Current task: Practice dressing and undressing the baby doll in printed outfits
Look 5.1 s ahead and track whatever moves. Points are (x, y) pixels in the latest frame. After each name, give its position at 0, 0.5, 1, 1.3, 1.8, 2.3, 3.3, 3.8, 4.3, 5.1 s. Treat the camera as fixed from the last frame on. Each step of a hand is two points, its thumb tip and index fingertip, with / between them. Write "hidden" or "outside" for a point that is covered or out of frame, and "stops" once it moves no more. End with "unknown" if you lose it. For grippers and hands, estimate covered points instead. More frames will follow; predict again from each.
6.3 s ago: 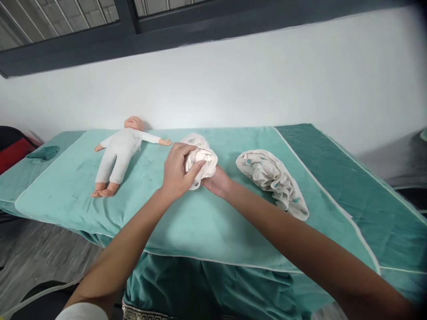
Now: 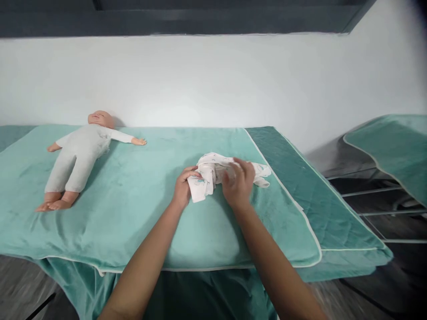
teal-print baby shirt: (212, 171) (218, 164) (217, 172) (208, 173) (207, 173) (179, 164) (167, 168) (181, 155) (178, 184) (178, 171)
teal-print baby pants: (255, 173) (251, 171) (243, 176) (259, 184) (250, 177) (236, 178) (255, 188) stops
left hand: (198, 180)/(200, 177) (198, 170)/(200, 162) (202, 167)/(204, 167) (184, 160)/(184, 163) (180, 153)/(184, 157) (171, 136)/(166, 148) (144, 143)/(144, 140) (115, 139)/(118, 135) (155, 167)/(154, 160) (163, 152)/(159, 147)
right hand: (223, 173)/(225, 165) (214, 172)/(220, 157) (232, 172)/(219, 167) (275, 175)/(246, 162) (245, 178)/(247, 172) (232, 187)/(236, 172) (173, 140)/(161, 140) (220, 137)/(210, 137) (189, 167)/(183, 154) (179, 154)/(186, 141)

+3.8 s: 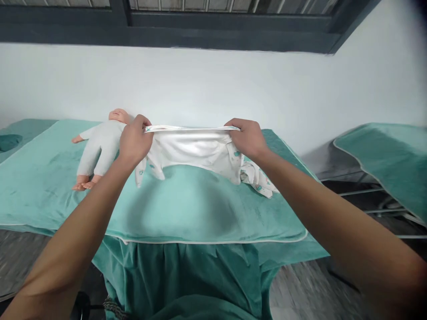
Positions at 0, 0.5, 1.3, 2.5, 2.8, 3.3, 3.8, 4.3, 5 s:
teal-print baby shirt: (193, 148) (186, 175) (185, 162) (184, 163) (181, 163) stops
left hand: (150, 128)/(151, 126) (171, 157)/(170, 151) (176, 146)/(172, 142) (179, 163)/(176, 156) (162, 162)/(167, 156) (152, 155)/(149, 149) (147, 154)/(150, 152) (158, 160)/(153, 156) (149, 158)/(150, 154)
right hand: (233, 131)/(224, 131) (201, 159)/(195, 148) (191, 148)/(197, 137) (189, 162)/(195, 154) (187, 165)/(189, 157) unknown

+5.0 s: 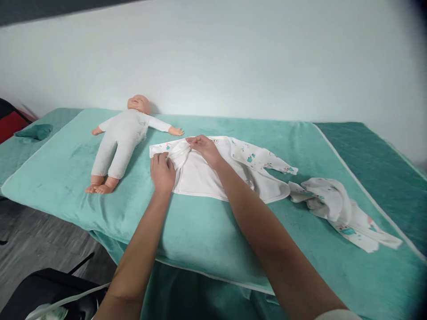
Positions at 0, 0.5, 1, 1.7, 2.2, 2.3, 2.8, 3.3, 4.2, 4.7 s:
left hand: (168, 160)/(169, 154) (192, 181)/(188, 190) (190, 182)/(184, 192) (254, 169)/(253, 161) (259, 167)/(258, 149) (257, 166)/(260, 147) (264, 173)/(261, 176) (271, 194)/(263, 201) (266, 189)/(256, 202) (208, 213)/(211, 219)
right hand: (190, 143)/(193, 144) (200, 154)/(206, 144) (228, 165)/(223, 155) (299, 153)/(302, 145) (275, 158)/(274, 155) (264, 164)/(265, 164) (275, 166)/(275, 162) (253, 166)/(243, 161) (225, 150)/(227, 139) (214, 158)/(213, 145)

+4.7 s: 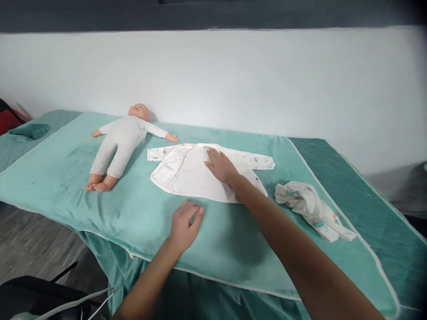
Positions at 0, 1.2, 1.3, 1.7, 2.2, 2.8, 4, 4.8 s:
baby doll: (125, 134) (136, 135) (139, 134) (203, 157) (213, 160) (227, 162) (225, 161) (223, 161)
teal-print baby shirt: (204, 173) (204, 173) (204, 173) (204, 173) (204, 173) (192, 176) stops
left hand: (201, 208)/(204, 214) (124, 135)/(130, 139) (127, 134)/(132, 138) (197, 157)/(195, 153) (193, 159)/(199, 160) (177, 153)/(176, 151) (171, 154)/(176, 151) (179, 151)/(180, 149)
right hand: (207, 162)/(207, 151) (142, 112)/(150, 117) (144, 111)/(152, 116) (203, 125)/(215, 122) (184, 139)/(186, 134) (190, 145)/(193, 143) (186, 152)/(193, 151) (247, 148)/(246, 152)

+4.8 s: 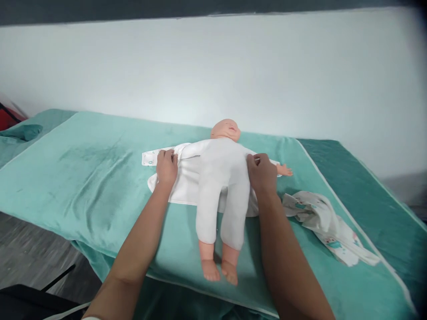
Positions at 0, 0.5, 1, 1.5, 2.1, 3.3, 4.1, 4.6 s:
baby doll: (223, 167) (217, 163) (198, 163) (201, 164) (201, 164) (200, 165) (202, 163) (197, 163)
teal-print baby shirt: (187, 180) (185, 183) (224, 192) (183, 161) (188, 164) (187, 172) (226, 188) (227, 183)
left hand: (175, 156)/(176, 153) (181, 152)/(182, 152) (183, 142)/(185, 143) (189, 172)/(182, 162) (192, 168)/(195, 169) (195, 144)/(191, 146) (233, 138)/(234, 142) (232, 147)/(239, 142)
right hand: (250, 154)/(249, 157) (233, 154)/(241, 146) (214, 161)/(220, 147) (216, 159)/(220, 147) (217, 159)/(221, 147) (217, 156)/(222, 146) (216, 157)/(221, 145) (232, 160)/(230, 158)

